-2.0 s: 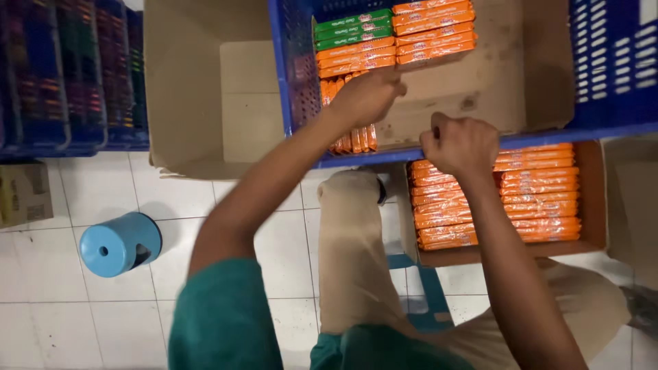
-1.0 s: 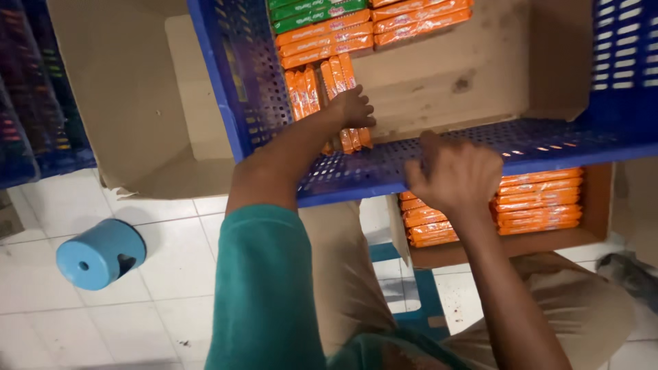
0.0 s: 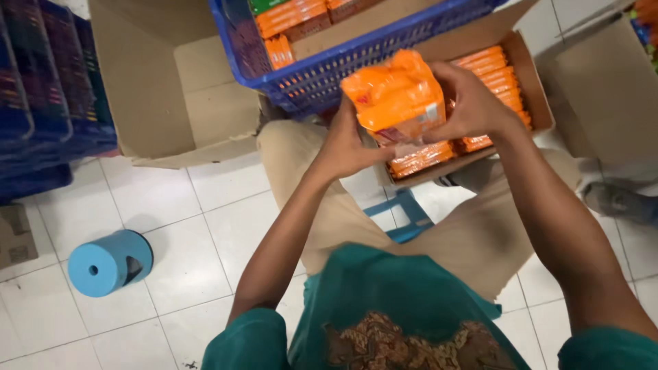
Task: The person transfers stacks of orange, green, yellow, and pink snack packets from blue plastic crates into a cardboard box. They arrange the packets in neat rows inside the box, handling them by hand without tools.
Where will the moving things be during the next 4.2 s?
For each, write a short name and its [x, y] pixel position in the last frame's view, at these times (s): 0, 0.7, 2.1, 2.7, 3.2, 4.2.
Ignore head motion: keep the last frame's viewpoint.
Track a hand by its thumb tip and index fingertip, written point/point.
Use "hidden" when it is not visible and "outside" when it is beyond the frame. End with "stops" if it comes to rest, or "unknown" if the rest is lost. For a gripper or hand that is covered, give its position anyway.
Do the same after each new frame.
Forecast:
blue plastic crate: [350, 31] [350, 31] outside outside outside [308, 84]
stack of orange wafer packets: [396, 101] [420, 140] hidden hidden hidden [421, 130]
stack of orange wafer packets: [280, 53] [280, 53] [291, 88] [307, 88] [313, 85] [401, 59]
left hand: [395, 149]/[369, 86] [358, 161]/[350, 148] [301, 98]/[308, 98] [322, 83]/[328, 86] [309, 88]/[332, 66] [421, 113]/[372, 65]
right hand: [419, 139]/[407, 76] [424, 155]/[410, 132] [341, 37]/[353, 41] [345, 36]/[360, 36] [342, 34]/[357, 33] [424, 116]/[415, 42]

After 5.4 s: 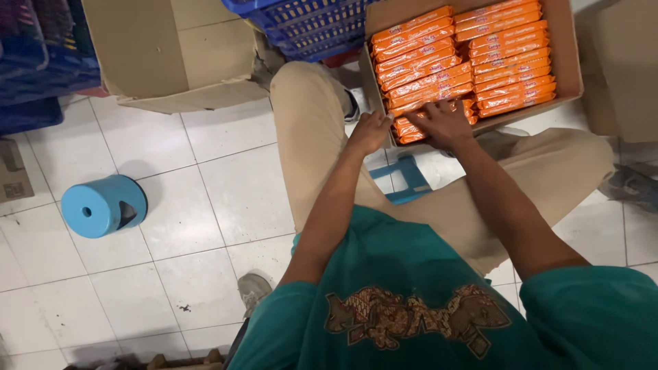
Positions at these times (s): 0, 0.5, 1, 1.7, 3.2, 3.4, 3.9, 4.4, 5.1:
blue plastic crate: [308, 23] [308, 23] [308, 23] [308, 23] outside outside outside outside outside
left hand: [391, 112]/[382, 117] [386, 123]/[382, 123] [383, 127]/[382, 124] [394, 130]/[388, 127] outside outside outside outside [477, 44]/outside
right hand: [423, 137]/[408, 115] [430, 129]/[419, 112] [429, 135]/[415, 115] [413, 143]/[406, 114] outside outside outside outside [499, 37]/outside

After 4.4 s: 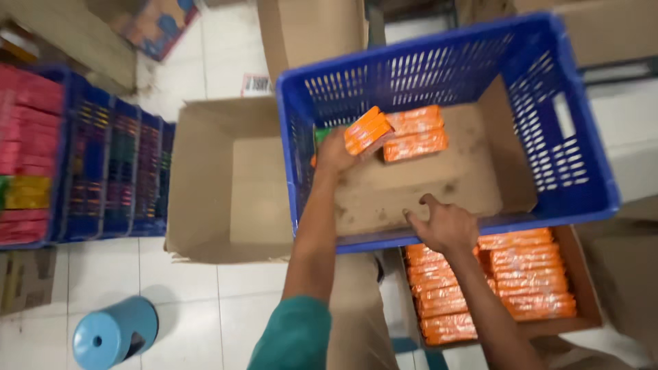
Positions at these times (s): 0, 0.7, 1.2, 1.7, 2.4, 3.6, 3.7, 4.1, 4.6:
blue plastic crate: [437, 139] [440, 166] [440, 166] [440, 166] [444, 152] [448, 135] [449, 131] [478, 182] [478, 182]
stack of orange wafer packets: [360, 134] [525, 284] [554, 260] [525, 231] [542, 235] stops
stack of orange wafer packets: [415, 145] [415, 145] [415, 145] [415, 145] [415, 145] [427, 142] [442, 136] [519, 180] [557, 287]
left hand: [363, 159]/[356, 136] [511, 331]/[492, 270] [450, 275]/[447, 260] [454, 269]/[449, 257] [472, 275]/[485, 272] [428, 163]/[427, 129] [437, 157]/[433, 121] [518, 214]/[493, 148] [475, 311]/[477, 274]
right hand: [411, 213]/[424, 205] [533, 347]/[556, 275] [548, 279]/[549, 245] [513, 245]/[506, 224] [473, 192]/[480, 196] [471, 199]/[481, 199] [469, 197]/[481, 184] [564, 217]/[562, 162] [560, 303]/[590, 265]

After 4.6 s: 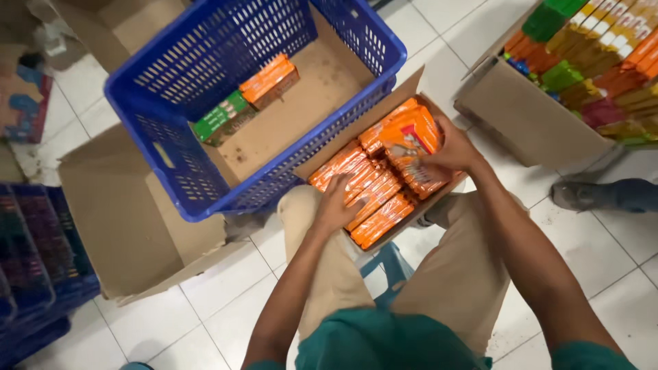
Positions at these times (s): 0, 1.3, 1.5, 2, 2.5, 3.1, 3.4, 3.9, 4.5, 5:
blue plastic crate: [257, 98] [257, 98] [244, 84] [241, 66] [250, 61] [248, 58] [248, 70] [253, 107] stops
stack of orange wafer packets: [416, 151] [407, 136] stops
stack of orange wafer packets: [268, 80] [268, 80] [268, 80] [268, 80] [276, 80] [278, 58] [259, 47] [376, 187] [448, 159] [432, 158]
left hand: [365, 203]/[355, 174] [367, 195]/[357, 186] [364, 191]/[355, 184] [302, 162]/[299, 166] [280, 105]/[274, 78] [285, 83]/[270, 53] [260, 79]/[229, 42] [359, 197]/[345, 175] [364, 211]/[364, 195] [366, 212]/[365, 194]
right hand: [415, 160]/[426, 121] [377, 149]/[371, 129] [315, 133]/[320, 123] [294, 122]/[306, 124] [310, 134]/[321, 129] [298, 126]/[311, 122] [300, 109]/[303, 106] [378, 185]/[401, 151] [443, 148]/[480, 142] [407, 158]/[443, 147]

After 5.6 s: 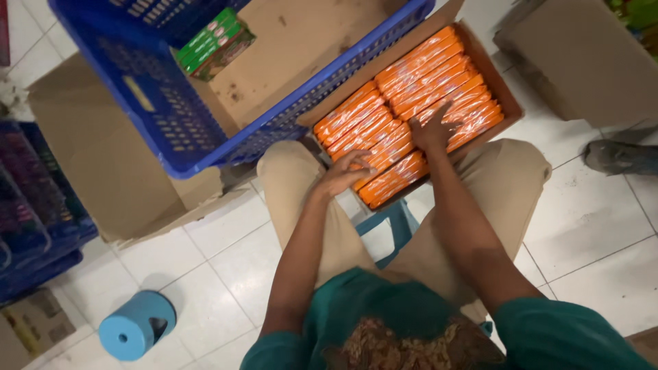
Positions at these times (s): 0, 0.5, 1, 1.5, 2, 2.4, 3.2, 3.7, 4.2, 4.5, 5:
blue plastic crate: [236, 51] [227, 23] outside outside outside [230, 48] [230, 48] [230, 48] [230, 48] [236, 70] [237, 28]
stack of green wafer packets: [213, 43] [213, 43] [206, 37] [230, 48] outside [235, 42] [488, 115] [472, 119] stops
left hand: [370, 174]/[370, 154] [341, 159]/[342, 152] [215, 43]/[206, 23] [222, 45]/[218, 25] outside [232, 85]/[166, 28] [377, 187]/[373, 171] [363, 172]/[355, 165] [202, 181]/[242, 160] [186, 154]/[224, 125] [179, 116]/[213, 95]
right hand: [411, 119]/[452, 101] [257, 96]/[267, 92] [253, 98]/[280, 93] [271, 111]/[295, 101] [249, 94]/[265, 90] [295, 76]/outside [478, 110]/[533, 89] [455, 109]/[477, 97] [376, 68]/[392, 51] [315, 56]/[323, 53] outside

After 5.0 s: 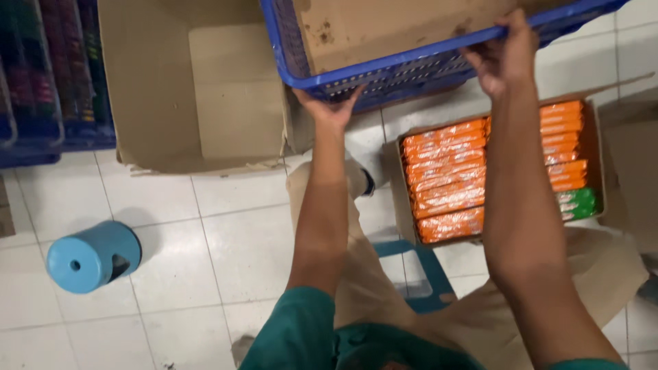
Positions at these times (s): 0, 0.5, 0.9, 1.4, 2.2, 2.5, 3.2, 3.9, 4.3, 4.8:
blue plastic crate: [422, 31] [429, 6] outside stops
cardboard box of orange packets: [499, 170] [499, 170] [499, 173] [486, 161] [541, 130] [550, 114] [553, 122] [556, 113] [574, 102] [574, 102]
left hand: [290, 82]/[320, 72] [282, 72]/[309, 59] [408, 168]/[388, 170] [407, 189]/[391, 173] [488, 194]/[471, 167] [495, 193]/[483, 164] [486, 131]/[478, 145] [476, 151]/[463, 150] [435, 195]/[425, 172] [393, 226]/[387, 207]
right hand: [508, 14]/[500, 21] [481, 7]/[483, 14] [560, 167]/[596, 168] [501, 208]/[494, 203] [600, 146]/[613, 151] [630, 119]/[632, 126] [599, 202]/[552, 198] [612, 208]/[569, 205] [479, 182]/[477, 177] [398, 268]/[393, 253]

